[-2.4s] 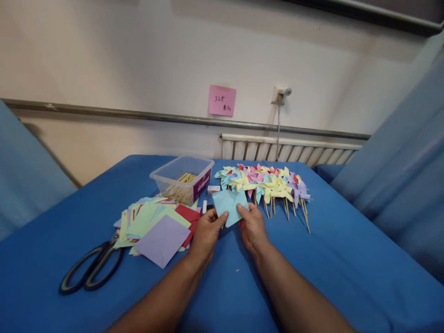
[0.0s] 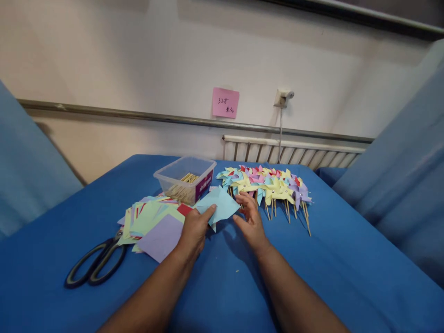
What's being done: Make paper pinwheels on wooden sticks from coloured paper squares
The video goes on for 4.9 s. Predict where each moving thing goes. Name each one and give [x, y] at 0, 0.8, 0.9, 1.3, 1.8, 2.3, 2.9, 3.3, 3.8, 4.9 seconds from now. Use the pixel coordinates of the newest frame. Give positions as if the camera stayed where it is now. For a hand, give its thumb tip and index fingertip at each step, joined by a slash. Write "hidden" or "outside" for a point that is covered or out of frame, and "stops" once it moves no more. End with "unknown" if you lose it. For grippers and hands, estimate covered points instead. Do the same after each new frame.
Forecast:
light blue paper square (pinwheel): [218, 205] [222, 210] [222, 210] [222, 209] [221, 209] [221, 209] [230, 219] [233, 209] [230, 212] [223, 209]
left hand: [219, 206]/[218, 206] [224, 209]/[226, 213] [225, 210]/[226, 213] [229, 215]/[228, 213] [229, 214]/[228, 215] [228, 213]/[225, 216] [232, 226]/[230, 225] [233, 217]/[233, 214] [232, 215]/[231, 212] [227, 213]/[226, 211]

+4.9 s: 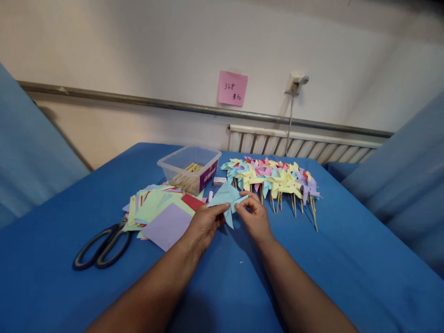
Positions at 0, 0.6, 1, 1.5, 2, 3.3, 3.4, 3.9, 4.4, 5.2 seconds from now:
light blue paper square (pinwheel): [228, 200] [228, 200] [228, 200] [228, 200] [228, 200] [233, 212] [237, 206] [237, 204] [229, 201] [225, 200]
left hand: [232, 204]/[231, 202] [233, 205]/[231, 204] [234, 205]/[232, 205] [233, 205]/[231, 206] [234, 205]/[231, 205] [234, 217]/[229, 216] [236, 212]/[231, 214] [236, 207]/[234, 203] [226, 201]/[225, 197] [223, 201]/[221, 198]
right hand: [237, 206]/[239, 210] [238, 206]/[240, 212] [237, 206]/[241, 212] [237, 207]/[241, 212] [238, 206]/[240, 212] [233, 213]/[234, 204] [235, 207]/[238, 199] [237, 202]/[241, 195] [243, 202]/[246, 191] [232, 210]/[230, 209]

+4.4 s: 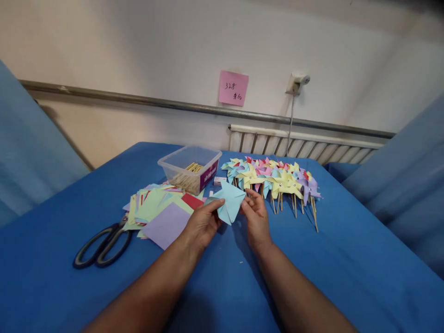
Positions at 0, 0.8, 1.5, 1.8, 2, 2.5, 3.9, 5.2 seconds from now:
light blue paper square (pinwheel): [230, 201] [225, 199] [222, 197] [222, 199] [225, 200] [224, 199] [231, 202] [234, 213]
left hand: [226, 201]/[225, 197] [224, 201]/[221, 197] [222, 199]/[220, 194] [224, 199]/[222, 196] [226, 200]/[224, 198] [224, 198]/[221, 193] [233, 205]/[230, 204] [235, 215]/[231, 217]
right hand: [243, 202]/[247, 191] [232, 210]/[230, 209] [230, 209]/[231, 202] [232, 208]/[232, 207] [234, 205]/[235, 204] [235, 207]/[237, 200] [236, 205]/[239, 211] [233, 210]/[238, 202]

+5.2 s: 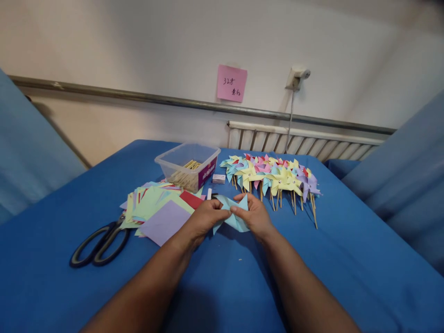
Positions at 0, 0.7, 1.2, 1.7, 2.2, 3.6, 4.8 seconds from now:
light blue paper square (pinwheel): [232, 211] [235, 204] [220, 199] [223, 199] [225, 201] stops
left hand: [233, 213]/[229, 215] [237, 205]/[236, 204] [221, 197]/[220, 192] [225, 199]/[224, 197] [231, 204]/[229, 205] stops
right hand: [231, 208]/[236, 200] [238, 200]/[245, 198] unknown

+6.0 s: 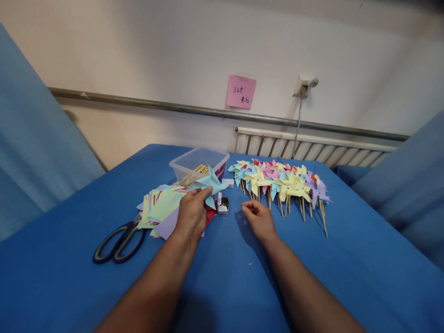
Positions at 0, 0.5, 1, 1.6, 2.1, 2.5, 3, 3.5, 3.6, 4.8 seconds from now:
light blue paper square (pinwheel): [211, 186] [211, 188] [212, 189] [219, 189] [221, 190] [225, 192] [220, 189] [224, 192] [227, 195] [238, 203]
small metal pin: hidden hidden hidden hidden hidden hidden hidden [243, 216] [247, 207] [243, 210]
left hand: [216, 188]/[213, 188] [215, 189]/[211, 190] [216, 189]/[213, 192] [223, 190]/[220, 193] [225, 191]/[222, 194] [227, 193]/[224, 196] [223, 190]/[219, 191] [226, 193]/[223, 195] [230, 196]/[226, 198] [243, 208]/[240, 209]
right hand: [243, 206]/[240, 207] [226, 206]/[224, 204] [224, 203]/[224, 202] [241, 215]/[238, 215] [241, 212]/[241, 214] [245, 214]/[244, 215] [246, 216]/[243, 215] [246, 215]/[246, 216] [249, 208]/[249, 211] [247, 209]/[246, 213]

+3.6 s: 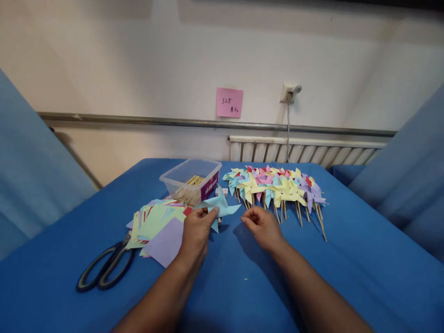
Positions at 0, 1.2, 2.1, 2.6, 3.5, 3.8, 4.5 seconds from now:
light blue paper square (pinwheel): [219, 207] [231, 215] [232, 214] [237, 215] stops
left hand: [222, 208]/[219, 210] [236, 219]/[233, 221] [236, 220]/[233, 224] [237, 223]/[234, 221] [238, 223]/[235, 222] [238, 224]/[235, 224] [238, 220]/[235, 219]
right hand: [243, 219]/[244, 222] [240, 221]/[240, 224] [240, 221]/[240, 225] [239, 222]/[243, 215] [237, 224]/[236, 217] stops

